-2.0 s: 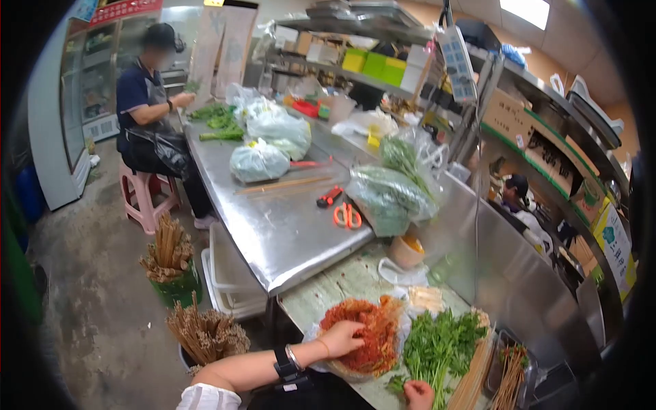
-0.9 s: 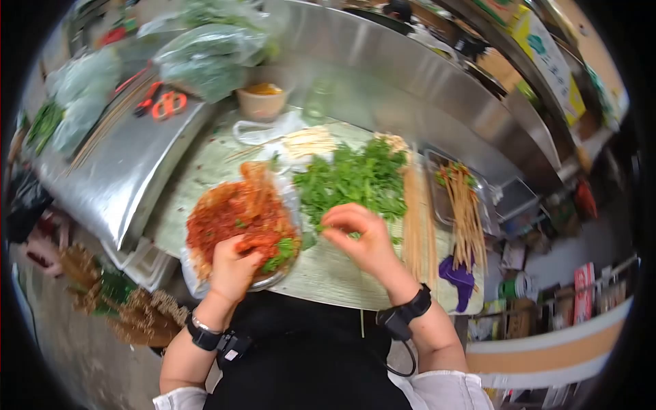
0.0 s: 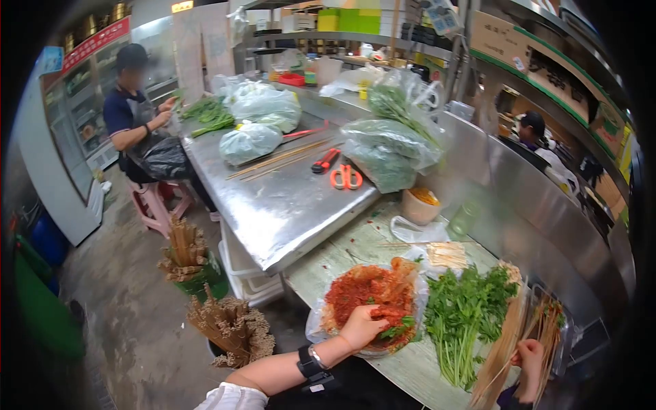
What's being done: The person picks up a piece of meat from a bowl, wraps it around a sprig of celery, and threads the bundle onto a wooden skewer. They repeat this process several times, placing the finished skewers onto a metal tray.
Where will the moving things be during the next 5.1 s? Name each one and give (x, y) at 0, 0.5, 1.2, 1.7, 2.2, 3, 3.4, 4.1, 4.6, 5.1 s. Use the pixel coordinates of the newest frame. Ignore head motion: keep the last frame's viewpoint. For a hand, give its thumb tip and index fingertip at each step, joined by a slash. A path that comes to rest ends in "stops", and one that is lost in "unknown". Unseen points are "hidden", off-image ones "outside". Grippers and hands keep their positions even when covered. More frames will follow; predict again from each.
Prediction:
leafy celery sprig: (398, 328) (399, 308) (398, 332) (399, 335) (399, 324) (397, 317) (391, 312) (382, 301) (386, 308) (395, 315)
red marinated meat slice: (390, 316) (385, 303) (392, 320) (397, 325) (397, 318) (397, 314) (390, 309) (379, 298) (385, 304) (395, 312)
pair of wooden skewers: (505, 369) (463, 343) (470, 332) (487, 338) (490, 343) (453, 388) (425, 396) (415, 407) (410, 393) (410, 391)
left hand: (389, 321)/(397, 312) (387, 308)/(392, 296) (391, 325)/(401, 316) (394, 329)/(404, 319) (397, 317)/(404, 315) (394, 314)/(399, 305) (387, 307)/(391, 298) (379, 299)/(383, 288) (382, 300)/(387, 291) (387, 307)/(393, 299)
right hand: (522, 343)/(520, 348) (444, 341)/(438, 338) (472, 322)/(459, 323) (472, 324)/(458, 329) (477, 329)/(462, 334) (430, 353)/(427, 348) (407, 350)/(412, 342) (404, 344)/(420, 325) (406, 360)/(405, 343) (402, 350)/(407, 331)

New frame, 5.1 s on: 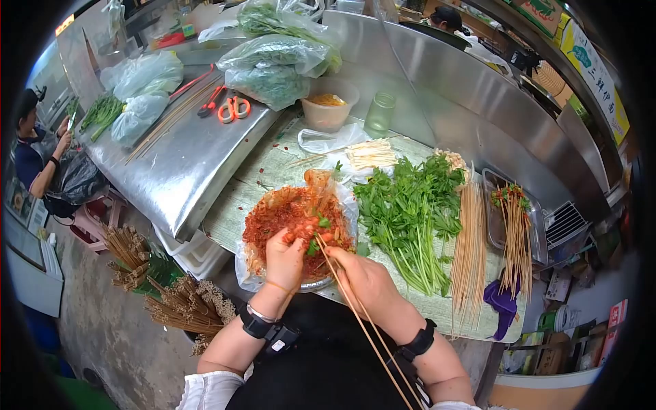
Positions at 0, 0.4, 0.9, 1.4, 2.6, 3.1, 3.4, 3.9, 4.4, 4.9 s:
leafy celery sprig: (317, 238) (308, 223) (513, 191) hidden hidden hidden hidden hidden hidden hidden
red marinated meat slice: (316, 234) (297, 221) (517, 188) hidden hidden hidden hidden hidden hidden hidden
pair of wooden skewers: (367, 324) (371, 248) (525, 228) hidden hidden hidden hidden hidden hidden hidden
thin celery stalk: hidden hidden hidden hidden (410, 250) (403, 246) (404, 244) (407, 263) (381, 279) (377, 261)
left hand: (308, 230)/(312, 220) (293, 221)/(283, 200) (298, 231)/(289, 210) (308, 231)/(307, 211) (354, 249)/(365, 241) (311, 238)/(320, 230) (312, 238)/(319, 230) (312, 241)/(321, 233) (326, 247)/(334, 239) (363, 273)/(363, 269)
right hand: (339, 276)/(334, 254) (409, 275)/(402, 264) (534, 232)/(529, 223) (494, 225)/(490, 224) (418, 232)/(409, 220) (408, 241)/(400, 226) (409, 239)/(399, 225) (411, 246)/(400, 237) (401, 258)/(396, 255) (388, 262)/(386, 258)

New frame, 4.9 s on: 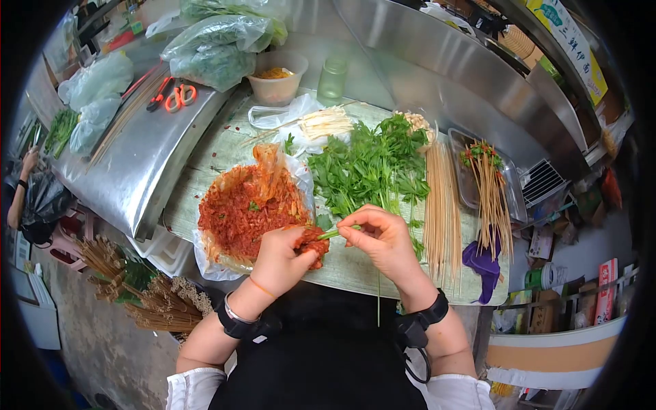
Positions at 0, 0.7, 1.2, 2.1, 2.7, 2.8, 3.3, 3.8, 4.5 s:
thin celery stalk: (333, 233) (309, 242) (326, 260) (330, 260) (286, 239) (288, 230) (293, 223) (292, 217) (287, 202)
red marinated meat slice: hidden hidden hidden (260, 195) (269, 220) (276, 225) (275, 225) (276, 221) (275, 213)
pair of wooden skewers: hidden hidden hidden hidden hidden hidden hidden (449, 222) (375, 215)
left hand: (320, 248)/(320, 243) (291, 250)/(297, 240) (232, 222)/(235, 211) (261, 204)/(264, 200) (273, 223)/(282, 216) (277, 227)/(286, 219) (279, 229)/(283, 216) (274, 223)/(278, 210) (271, 216)/(272, 200)
right hand: (344, 233)/(342, 229) (322, 241)/(321, 233) (338, 257)/(339, 253) (343, 257)/(343, 251) (309, 238)/(309, 229) (301, 233)/(302, 225) (396, 199)/(398, 191) (448, 205)/(449, 211) (344, 228)/(339, 222)

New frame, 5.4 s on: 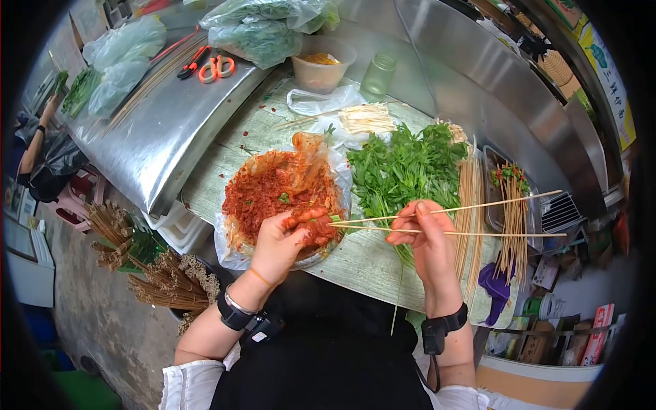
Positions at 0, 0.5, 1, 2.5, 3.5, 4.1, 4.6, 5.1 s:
thin celery stalk: (334, 219) (323, 205) (323, 206) (304, 176) hidden hidden hidden hidden
red marinated meat slice: (319, 227) (309, 217) (308, 220) (291, 186) hidden hidden hidden hidden
pair of wooden skewers: (448, 222) (428, 237) (404, 240) (391, 249) hidden hidden hidden hidden
left hand: (314, 231)/(322, 213) (302, 216)/(308, 200) (301, 212)/(311, 200) (277, 194)/(277, 181) (287, 202)/(288, 182) (289, 209)/(293, 189) stops
right hand: (424, 205)/(404, 213) (423, 221)/(405, 222) (409, 227)/(394, 228) (383, 245)/(379, 236) (491, 202)/(487, 200) (454, 213)/(453, 212) (483, 208)/(476, 199) (462, 201)/(465, 200)

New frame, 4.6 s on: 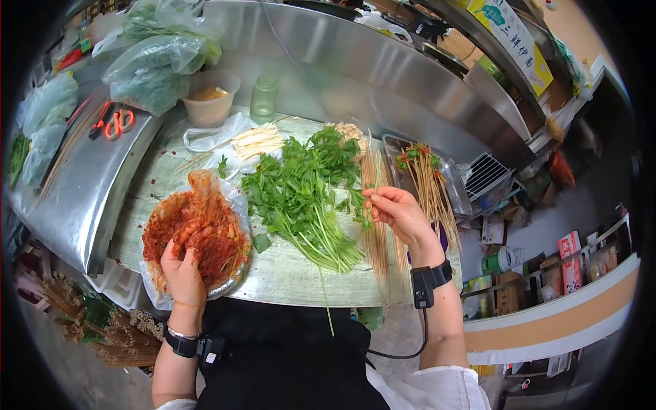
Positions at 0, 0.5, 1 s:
right hand: (377, 194)/(369, 188) (365, 193)/(368, 191) (365, 199)/(366, 203)

